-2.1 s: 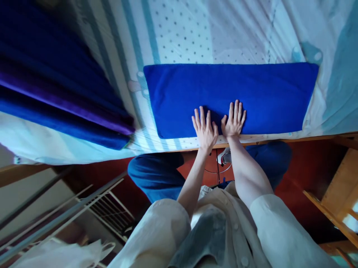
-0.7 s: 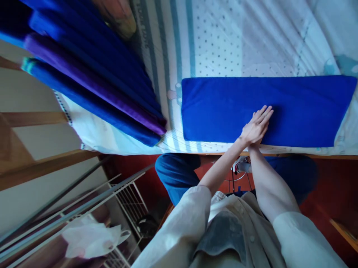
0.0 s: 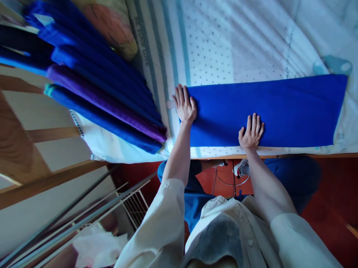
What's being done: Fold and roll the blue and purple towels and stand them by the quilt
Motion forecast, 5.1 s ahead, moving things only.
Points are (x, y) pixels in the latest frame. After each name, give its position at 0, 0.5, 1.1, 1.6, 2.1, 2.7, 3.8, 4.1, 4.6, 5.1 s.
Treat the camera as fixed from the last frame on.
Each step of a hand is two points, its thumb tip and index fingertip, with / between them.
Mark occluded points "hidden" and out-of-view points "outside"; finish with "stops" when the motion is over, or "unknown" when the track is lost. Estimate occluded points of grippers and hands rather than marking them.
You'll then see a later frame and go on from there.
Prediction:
blue towel: (262, 114) (262, 114) (262, 114) (262, 114) (262, 114) (275, 133) (314, 195) outside hidden hidden
left hand: (194, 97)/(187, 84) (233, 114)/(230, 100) (234, 115)/(230, 100) (234, 115)/(230, 100) (233, 116)/(230, 100) (237, 110)/(234, 93) (269, 81)/(268, 70) (292, 79)/(292, 64) unknown
right hand: (243, 128)/(247, 115) (243, 128)/(247, 116) (262, 109)/(261, 96) (316, 94)/(328, 80) (278, 129)/(276, 121) (252, 144)/(249, 149) (272, 158)/(268, 157) (319, 177)/(307, 172) unknown

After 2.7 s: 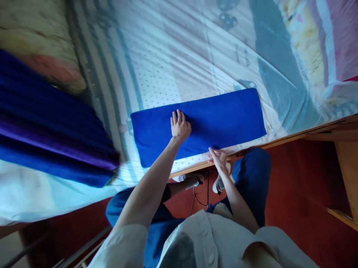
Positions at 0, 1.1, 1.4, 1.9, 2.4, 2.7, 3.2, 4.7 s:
blue towel: (200, 125) (209, 150) (193, 211) hidden hidden hidden hidden (175, 171)
left hand: (189, 122)/(184, 109) (198, 94)/(196, 88) (191, 86)/(185, 78) unknown
right hand: (208, 147)/(209, 153) (224, 154)/(224, 156) (249, 154)/(246, 155) unknown

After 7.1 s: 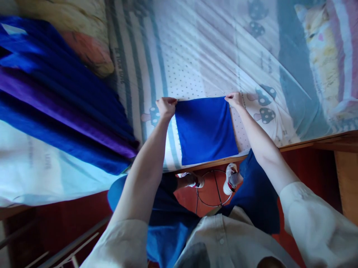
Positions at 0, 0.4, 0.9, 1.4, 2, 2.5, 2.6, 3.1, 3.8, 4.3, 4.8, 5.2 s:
left hand: (176, 102)/(176, 101) (176, 96)/(174, 95) (193, 108)/(184, 96) (203, 132)/(197, 121) (193, 156)/(187, 145) (186, 162)/(185, 152) (185, 163)/(186, 153) (184, 163)/(186, 153) (184, 164)/(186, 157) (184, 155)/(185, 153) (179, 153)/(181, 153) (183, 155)/(182, 154)
right hand: (224, 97)/(225, 97) (221, 91)/(222, 90) (211, 104)/(214, 93) (210, 132)/(211, 118) (225, 145)/(226, 134) (240, 149)/(235, 141) (241, 149)/(235, 144) (235, 150)/(232, 144) (235, 154)/(233, 149) (234, 148)/(232, 146) (231, 145)/(231, 143) (231, 145)/(231, 146)

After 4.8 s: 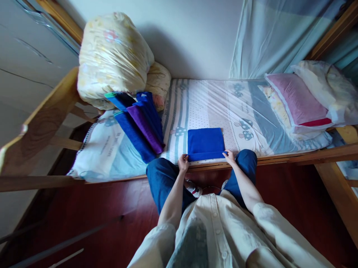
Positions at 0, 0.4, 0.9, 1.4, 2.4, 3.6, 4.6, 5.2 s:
left hand: (187, 155)/(188, 155) (189, 158)/(188, 158) (188, 159)/(189, 161) (188, 159)/(189, 161) (194, 163)/(198, 156) (187, 158)/(187, 157) (192, 160)/(192, 155) (190, 163)/(195, 155)

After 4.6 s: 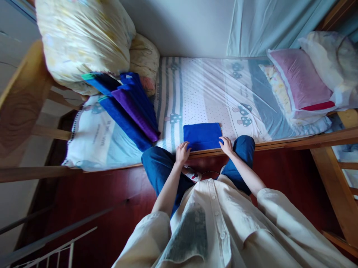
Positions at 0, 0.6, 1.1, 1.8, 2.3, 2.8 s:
left hand: (189, 148)/(189, 143) (188, 150)/(192, 142) (188, 153)/(193, 145) (186, 148)/(187, 143) (185, 142)/(185, 142) (184, 145)/(184, 145)
right hand: (220, 141)/(217, 137) (221, 145)/(215, 140) (222, 148)/(217, 143) (220, 143)/(218, 140) (219, 137)/(220, 139) (219, 140)/(221, 143)

